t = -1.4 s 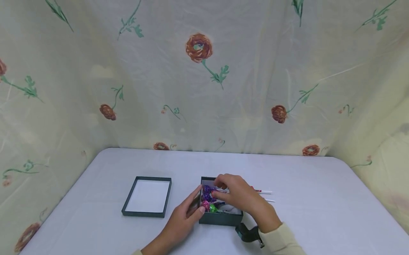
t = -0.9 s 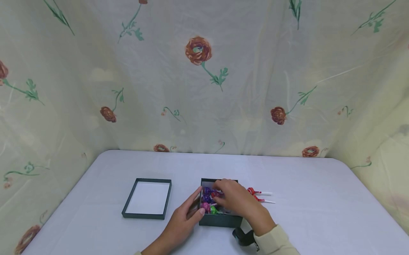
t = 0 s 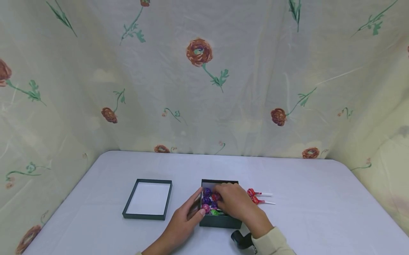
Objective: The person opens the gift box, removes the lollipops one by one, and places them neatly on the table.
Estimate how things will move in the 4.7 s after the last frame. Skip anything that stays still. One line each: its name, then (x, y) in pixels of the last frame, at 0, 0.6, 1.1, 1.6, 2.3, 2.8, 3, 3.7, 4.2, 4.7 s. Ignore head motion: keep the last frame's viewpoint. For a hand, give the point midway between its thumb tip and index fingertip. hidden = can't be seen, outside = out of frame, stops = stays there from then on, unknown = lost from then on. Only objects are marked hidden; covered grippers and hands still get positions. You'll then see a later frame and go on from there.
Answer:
pink lollipop: (215, 197) (217, 198) (217, 198) (215, 194) (215, 187) (222, 184) (229, 182) (243, 178) (250, 181) (256, 193)
right hand: (218, 192) (219, 194) (218, 193) (216, 191) (217, 184) (223, 181) (230, 179) (244, 176) (249, 179) (256, 190)

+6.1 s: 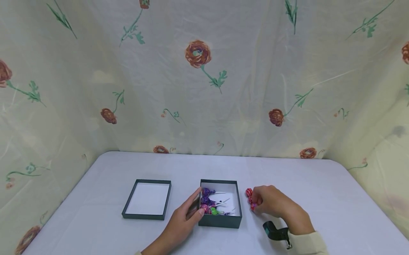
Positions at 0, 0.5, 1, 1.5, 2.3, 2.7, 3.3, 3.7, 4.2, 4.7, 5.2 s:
right hand: (254, 201) (254, 201) (254, 202) (254, 201) (240, 186) (226, 188) (211, 196) (209, 199) (208, 202) stops

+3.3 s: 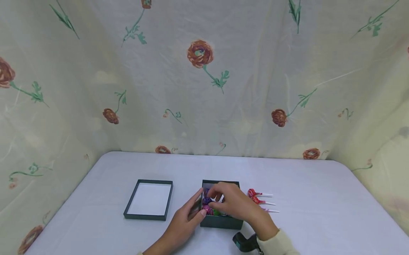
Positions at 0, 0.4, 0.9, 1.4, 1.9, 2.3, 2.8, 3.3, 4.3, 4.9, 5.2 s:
right hand: (213, 197) (210, 200) (210, 203) (210, 204) (210, 204) (211, 203) (209, 203) (211, 203) (209, 202) stops

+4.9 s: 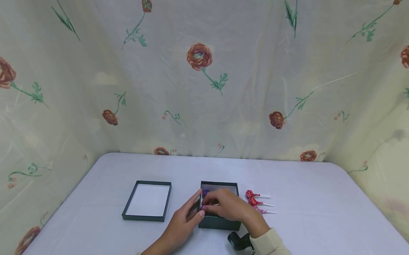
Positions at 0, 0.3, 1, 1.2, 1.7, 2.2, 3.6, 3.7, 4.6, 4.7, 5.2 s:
pink lollipop: (204, 208) (204, 207) (205, 205) (206, 202) (208, 195) (225, 194) (258, 216) stops
right hand: (207, 202) (208, 200) (209, 201) (207, 199) (210, 191) (225, 190) (256, 211) stops

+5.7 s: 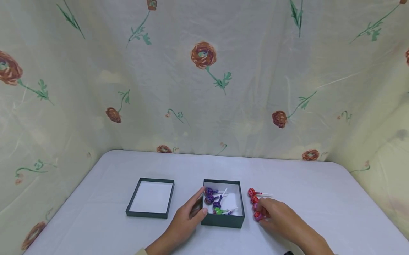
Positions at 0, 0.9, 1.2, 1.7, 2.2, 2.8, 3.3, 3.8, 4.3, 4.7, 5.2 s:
green lollipop: (217, 210) (217, 210) (217, 210) (217, 210) (217, 210) (217, 210) (217, 209) (217, 204) (219, 194) (229, 185) (242, 179)
right hand: (259, 212) (249, 206) (238, 203) (225, 197) (220, 202) (220, 206) (220, 205) (219, 198) (221, 190) (231, 182) (244, 177)

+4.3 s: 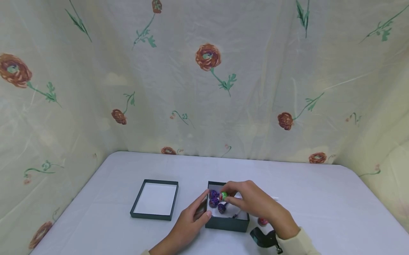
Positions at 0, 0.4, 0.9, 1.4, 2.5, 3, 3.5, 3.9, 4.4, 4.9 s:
green lollipop: (223, 196) (233, 188) (247, 182) (253, 182) (255, 186) stops
right hand: (225, 192) (235, 184) (248, 179) (253, 180) (255, 183) (256, 184) (256, 184) (257, 182) (252, 181) (244, 183)

